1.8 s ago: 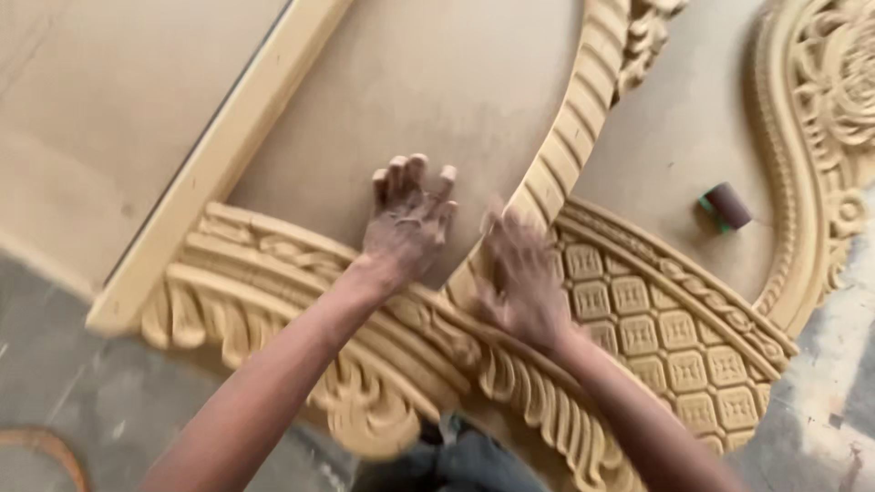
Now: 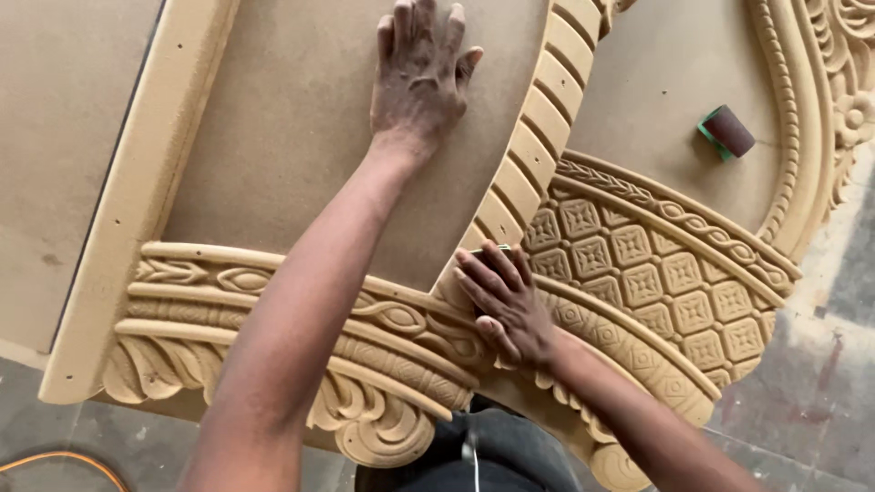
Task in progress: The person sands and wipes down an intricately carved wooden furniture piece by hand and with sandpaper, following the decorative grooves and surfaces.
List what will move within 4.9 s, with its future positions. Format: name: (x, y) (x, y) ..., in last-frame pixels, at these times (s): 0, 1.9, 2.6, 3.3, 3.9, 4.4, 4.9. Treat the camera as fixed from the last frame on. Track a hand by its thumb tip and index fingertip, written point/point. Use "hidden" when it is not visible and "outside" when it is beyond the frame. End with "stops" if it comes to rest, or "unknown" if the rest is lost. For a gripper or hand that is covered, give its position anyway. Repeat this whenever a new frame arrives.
folded piece of dark sandpaper: (498, 256) hidden (620, 2) outside hidden hidden outside
left hand: (477, 47)/(453, 4) (480, 48)/(465, 5) outside outside outside outside outside
right hand: (488, 323)/(470, 272) (569, 91)/(589, 55) (616, 30)/outside (594, 13)/outside outside outside outside

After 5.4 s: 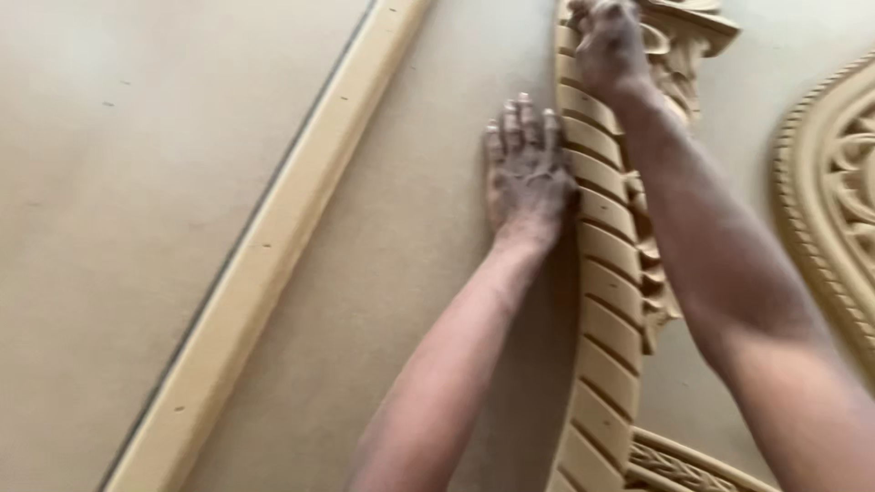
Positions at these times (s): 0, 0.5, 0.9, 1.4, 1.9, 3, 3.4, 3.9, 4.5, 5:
folded piece of dark sandpaper: (578, 19) (579, 135) hidden hidden hidden hidden hidden (586, 299) (572, 121) outside
left hand: (559, 148)/(549, 99) (539, 129)/(517, 89) (536, 112)/(504, 89) (531, 129)/(519, 105) (533, 132)/(514, 94) (546, 144)/(514, 92) (553, 155)/(523, 96) (548, 143)/(518, 88) (550, 144)/(525, 95) (546, 152)/(520, 102)
right hand: (585, 19)/(576, 19) (588, 200)/(578, 161) (566, 249)/(550, 199) (570, 149)/(553, 117) (584, 219)/(549, 186) unknown

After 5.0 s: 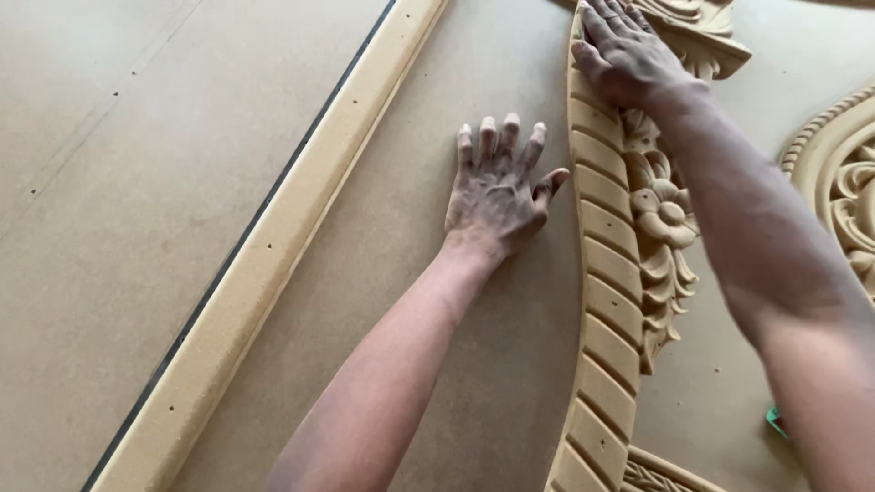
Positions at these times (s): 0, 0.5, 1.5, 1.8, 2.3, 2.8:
folded piece of dark sandpaper: (585, 21) (593, 118) (613, 353) outside outside outside
left hand: (561, 172)/(538, 120) (562, 165)/(543, 119) (558, 196)/(541, 153) (598, 352)/(594, 304) outside outside

